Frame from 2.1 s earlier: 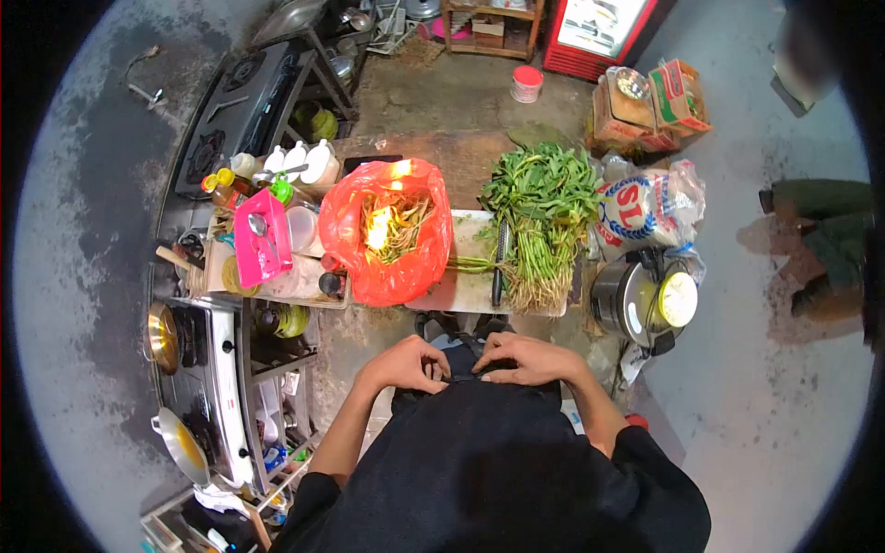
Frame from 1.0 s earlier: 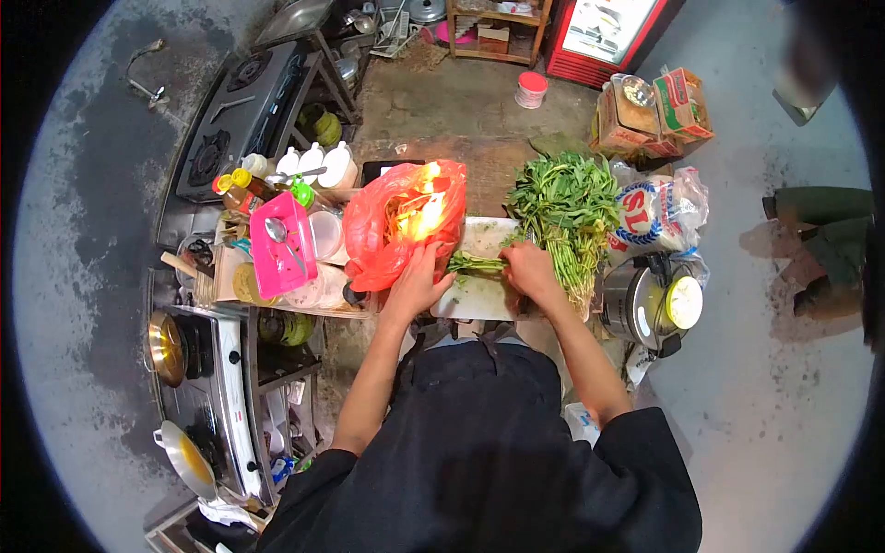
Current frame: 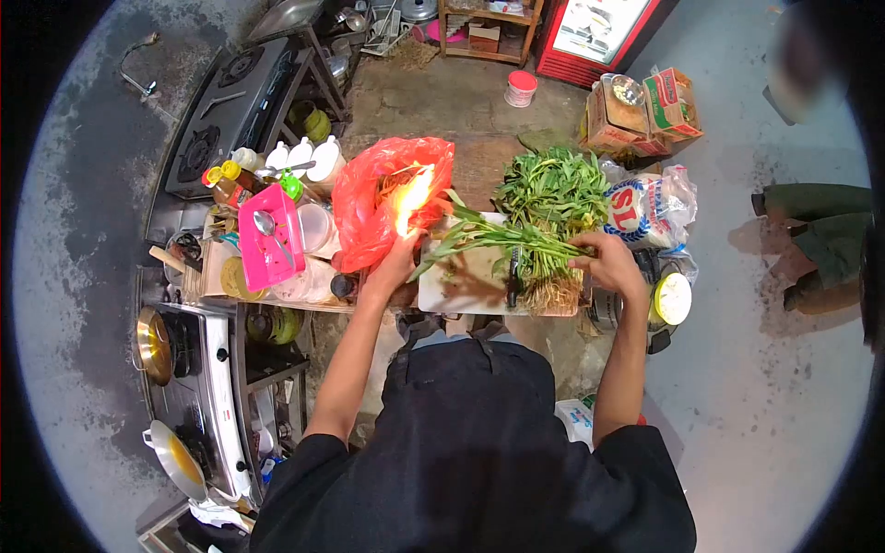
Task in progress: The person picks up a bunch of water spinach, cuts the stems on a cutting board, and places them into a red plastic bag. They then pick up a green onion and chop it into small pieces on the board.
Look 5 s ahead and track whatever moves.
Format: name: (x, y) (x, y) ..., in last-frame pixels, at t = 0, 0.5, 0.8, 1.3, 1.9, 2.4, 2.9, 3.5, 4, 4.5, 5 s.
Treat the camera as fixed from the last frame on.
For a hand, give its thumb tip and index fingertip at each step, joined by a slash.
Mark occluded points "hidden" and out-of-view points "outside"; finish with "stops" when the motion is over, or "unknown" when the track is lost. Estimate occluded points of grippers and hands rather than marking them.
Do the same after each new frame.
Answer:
small bunch of water spinach stalks: (498, 239) (509, 281) (495, 287) (426, 317) (422, 307) (427, 285) (428, 286) (428, 288) stops
black-handled kitchen knife: (513, 271) (513, 271) (513, 271) (516, 260) (524, 260) (515, 277) (495, 284) (492, 278) (489, 277) (495, 274) (506, 281)
left hand: (419, 251)/(429, 228) (439, 265)/(437, 249) (502, 283)/(471, 235) (444, 293)/(442, 295) (441, 271)/(449, 272) (470, 262)/(465, 256) (472, 265)/(468, 256) (469, 265)/(463, 253) (469, 268)/(462, 258) (471, 267)/(465, 255) (478, 271)/(473, 259)
right hand: (572, 262)/(573, 240) (584, 260)/(580, 245) (538, 259)/(530, 247) (504, 278)/(517, 264) (530, 259)/(534, 254) (523, 294)/(526, 283) (504, 307)/(499, 279) (503, 303)/(497, 270) (500, 303)/(493, 272) (502, 302)/(498, 270) (511, 296)/(520, 269)

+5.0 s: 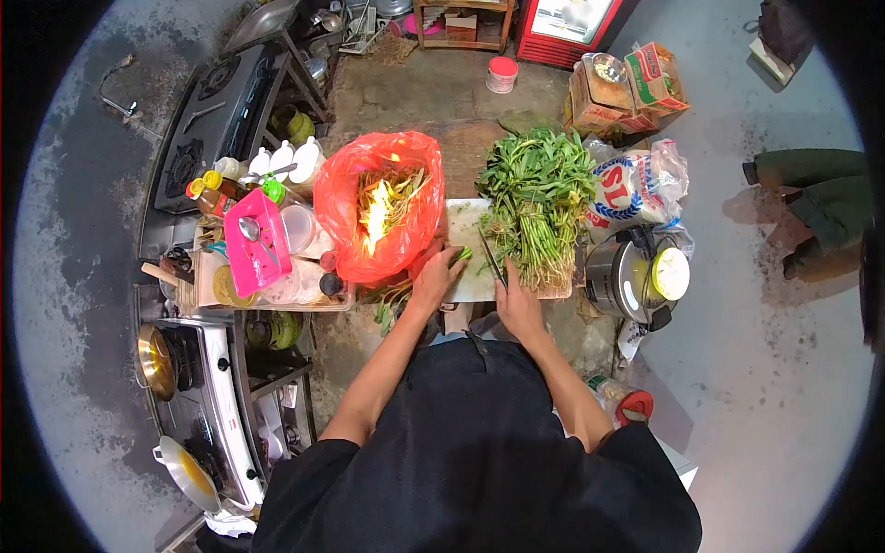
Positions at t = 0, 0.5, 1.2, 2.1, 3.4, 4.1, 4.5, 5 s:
red plastic bag of vegetable scraps: (379, 206) (379, 206) (379, 206) (388, 167) (396, 178) (388, 177) (377, 180) (377, 177)
black-handled kitchen knife: (494, 265) (487, 237) (473, 236) (479, 250) stops
left hand: (466, 258)/(460, 247) (467, 254)/(460, 243) (459, 265)/(444, 239) (352, 215)/(344, 203) (340, 229)/(343, 225) (402, 231)/(386, 207) (383, 235)/(373, 219) (381, 236)/(369, 222)
right hand: (501, 281)/(507, 252) (492, 254)/(494, 246) (474, 241)/(487, 231) (395, 87)/(393, 83) (387, 77)/(398, 86) (409, 117)/(424, 103) (404, 101)/(395, 107) (408, 100)/(405, 111)

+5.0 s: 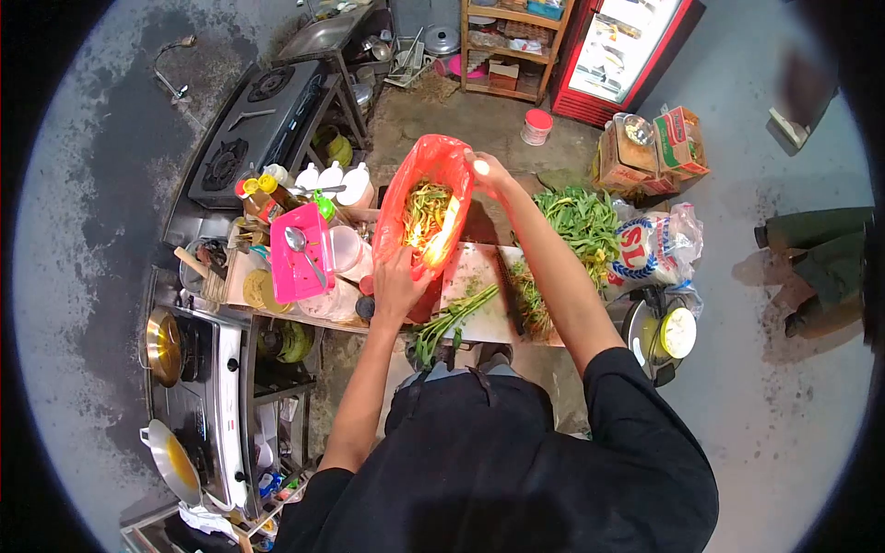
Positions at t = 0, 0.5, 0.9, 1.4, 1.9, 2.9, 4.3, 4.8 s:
small bunch of water spinach stalks: (452, 317) (448, 315) (447, 313) (443, 314) (441, 314) (437, 314) stops
black-handled kitchen knife: (510, 294) (506, 280) (511, 281) (507, 308) stops
left hand: (424, 269)/(415, 254) (483, 311)/(480, 292) (485, 298)/(485, 286) stops
right hand: (464, 145)/(458, 155) (508, 295)/(515, 285) (516, 294)/(524, 285) (517, 334)/(516, 307) (514, 333)/(511, 306) stops

